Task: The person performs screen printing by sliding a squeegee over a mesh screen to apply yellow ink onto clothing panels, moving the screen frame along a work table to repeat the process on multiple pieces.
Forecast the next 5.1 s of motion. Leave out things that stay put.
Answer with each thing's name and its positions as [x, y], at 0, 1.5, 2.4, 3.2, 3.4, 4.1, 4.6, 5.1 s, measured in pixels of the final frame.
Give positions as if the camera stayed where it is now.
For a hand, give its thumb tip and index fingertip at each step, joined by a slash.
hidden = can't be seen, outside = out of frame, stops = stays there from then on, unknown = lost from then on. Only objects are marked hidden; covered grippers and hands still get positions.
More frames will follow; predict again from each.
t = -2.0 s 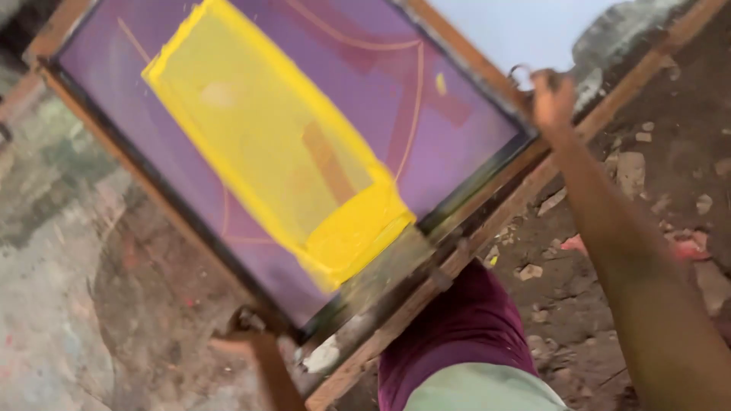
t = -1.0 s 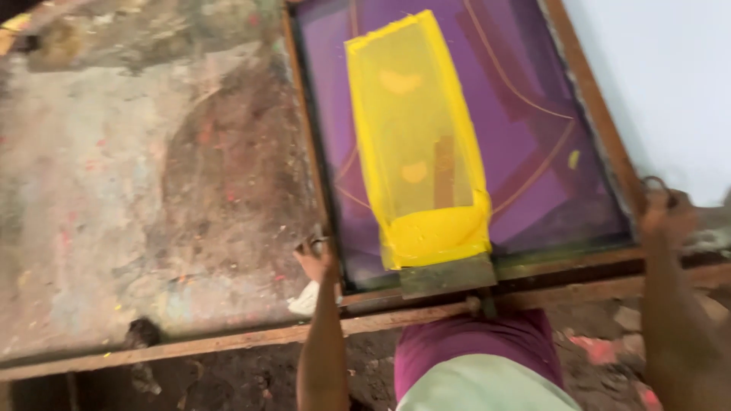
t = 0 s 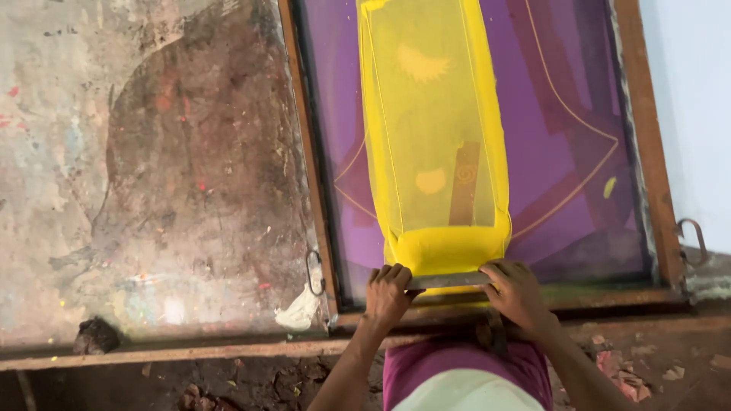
wooden printing screen with purple mesh: [463, 114] [463, 114] [463, 114] [456, 107] [458, 100] [450, 116] [471, 117] [474, 112]
flat dark squeegee: [448, 280] [421, 34] [451, 228] [473, 302] [473, 302] [473, 302] [473, 302] [467, 276]
left hand: [420, 289]/[408, 280] [397, 48]/[380, 44] [423, 238]/[405, 232] [294, 225]/[289, 233] [277, 229]/[273, 233] [287, 239]/[286, 243] [330, 236]/[309, 233] [434, 280]/[427, 269]
right hand: [481, 282]/[484, 268] [445, 33]/[458, 14] [475, 232]/[489, 218] [663, 209]/[662, 213] [682, 196]/[673, 202] [687, 213]/[686, 212] [684, 215]/[699, 212] [497, 280]/[507, 260]

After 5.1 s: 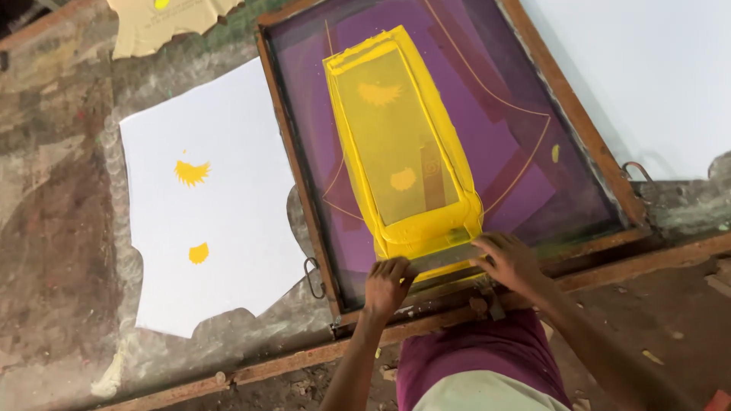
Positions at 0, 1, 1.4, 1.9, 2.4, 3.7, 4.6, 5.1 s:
wooden printing screen with purple mesh: [428, 131] [428, 131] [428, 131] [428, 131] [428, 131] [366, 132] [424, 145] [435, 128]
flat dark squeegee: [441, 260] [401, 139] [394, 119] [388, 109] [434, 219] [469, 267] [469, 267] [448, 270]
left hand: [416, 273]/[407, 263] [380, 172]/[375, 173] [388, 155]/[372, 159] [384, 144]/[368, 142] [412, 232]/[393, 228] [243, 244]/[269, 250] [323, 262]/[309, 261] [435, 281]/[427, 270]
right hand: [471, 262]/[476, 241] [445, 150]/[441, 135] [433, 135]/[440, 120] [427, 117]/[429, 104] [459, 214]/[465, 200] [585, 163]/[582, 174] [644, 186]/[663, 180] [483, 272]/[487, 249]

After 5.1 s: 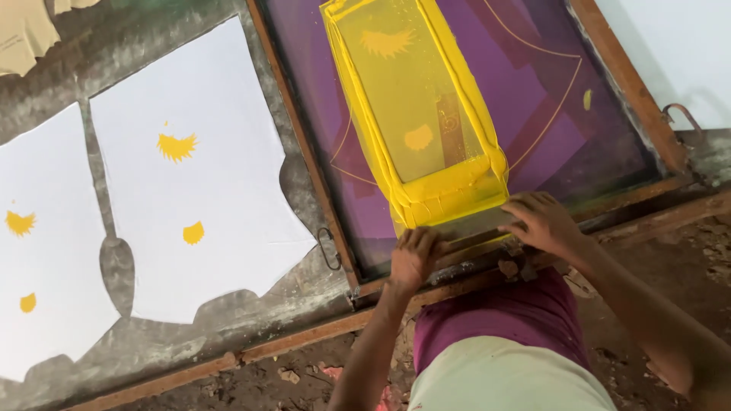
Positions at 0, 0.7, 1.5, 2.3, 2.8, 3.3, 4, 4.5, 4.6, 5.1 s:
wooden printing screen with purple mesh: [440, 91] [440, 91] [440, 91] [440, 91] [440, 91] [425, 95] [418, 91] [438, 95] [442, 90] [441, 79]
flat dark squeegee: [471, 228] outside [382, 10] [450, 172] [483, 245] [483, 245] [483, 245] [483, 245] [483, 245] [479, 232]
left hand: [446, 245]/[437, 234] [355, 19]/[340, 19] [372, 50]/[351, 56] [428, 191]/[408, 190] [390, 255]/[378, 246] [281, 226]/[298, 241] [293, 251]/[308, 247] [321, 233]/[315, 236] [335, 236]/[314, 234] [457, 249]/[445, 235]
right hand: [496, 232]/[500, 207] outside [418, 21]/[424, 2] [481, 169]/[483, 154] [534, 222]/[538, 205] [655, 118]/[658, 127] [705, 105]/[696, 117] [687, 124]/[692, 117] [685, 124]/[709, 110] [508, 236]/[511, 216]

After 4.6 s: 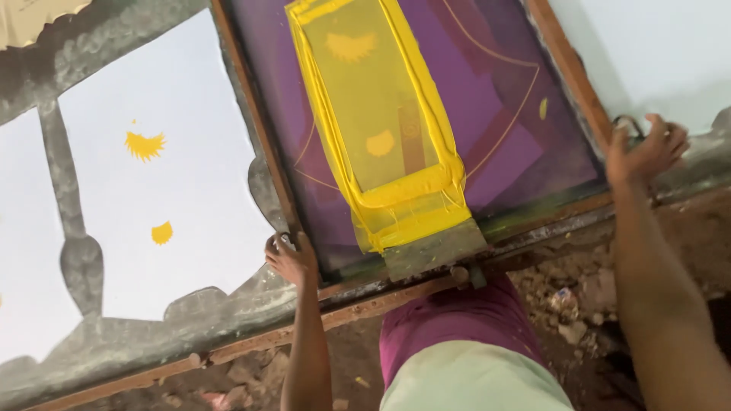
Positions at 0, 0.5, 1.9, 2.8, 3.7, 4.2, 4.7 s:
wooden printing screen with purple mesh: [405, 91] [405, 81] [405, 81] [405, 81] [405, 89] [371, 103] [384, 84]
flat dark squeegee: [435, 250] [430, 233] [368, 75] [411, 170] [434, 244] stops
left hand: [300, 235]/[279, 233] [412, 250]/[401, 237] [360, 102]/[342, 108] [395, 186]/[375, 184] [270, 222]/[272, 235] [250, 232]/[265, 234] [266, 230]/[285, 226]
right hand: [629, 130]/[651, 117] [462, 238]/[464, 218] [404, 73]/[409, 60] [446, 164]/[443, 150] [610, 128]/[615, 137] [620, 118]/[622, 136] [651, 109]/[648, 117]

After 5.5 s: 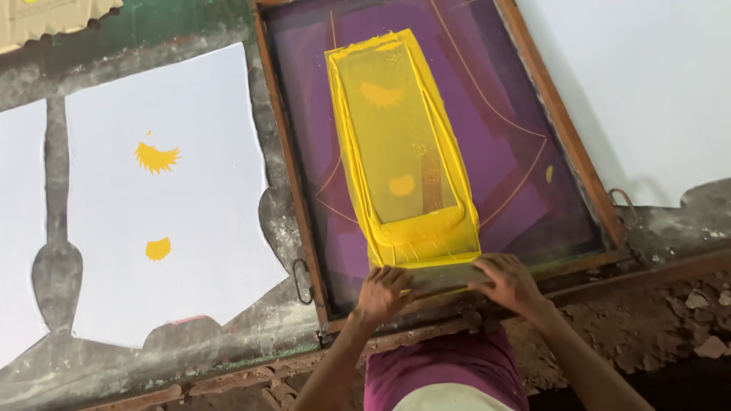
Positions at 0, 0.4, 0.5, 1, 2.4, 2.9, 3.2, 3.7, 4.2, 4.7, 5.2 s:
wooden printing screen with purple mesh: [423, 137] [423, 137] [423, 137] [423, 137] [423, 137] [423, 137] [413, 141] [493, 91] [408, 135] [432, 147] [438, 136]
flat dark squeegee: [442, 277] [394, 144] [387, 88] [407, 170] [430, 220] [440, 289] [440, 289] [440, 289] [440, 289] [440, 289] [457, 254]
left hand: [414, 292]/[410, 276] [360, 148]/[360, 150] [365, 109]/[351, 108] [381, 183]/[369, 186] [406, 233]/[391, 228] [336, 275]/[326, 258] [286, 225]/[274, 237] [356, 199]/[372, 204] [288, 262]/[300, 267] [345, 271]/[331, 257] [437, 275]/[424, 261]
right hand: [472, 281]/[476, 262] [421, 152]/[432, 143] [412, 99]/[421, 83] [443, 179]/[444, 160] [456, 218]/[463, 205] [518, 242]/[525, 229] [591, 198]/[593, 214] outside/[721, 154] [637, 196]/[636, 212] [612, 211]/[637, 209] [483, 252]/[485, 238]

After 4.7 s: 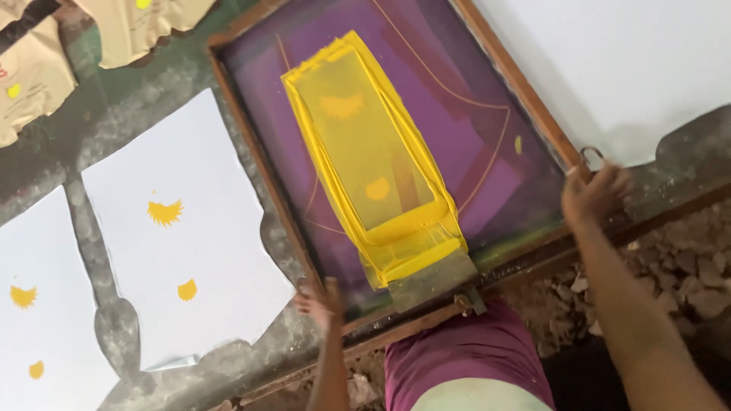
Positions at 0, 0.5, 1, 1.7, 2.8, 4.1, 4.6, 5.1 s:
wooden printing screen with purple mesh: [388, 143] [392, 130] [392, 130] [392, 130] [392, 130] [374, 148] [390, 140] [392, 143]
flat dark squeegee: [433, 281] [426, 247] [334, 74] [391, 173] [409, 214] [433, 274] stops
left hand: [332, 280]/[317, 271] [411, 269]/[397, 258] [316, 93]/[307, 98] [379, 189]/[364, 196] [396, 229]/[379, 232] [252, 306]/[282, 296] [282, 285]/[297, 283] [408, 303]/[390, 282]
right hand: [573, 168]/[599, 160] [450, 239]/[449, 225] [352, 61]/[352, 52] [416, 170]/[420, 153] [437, 211]/[443, 200] [599, 149]/[599, 154] [602, 147]/[607, 151] [499, 227]/[504, 214]

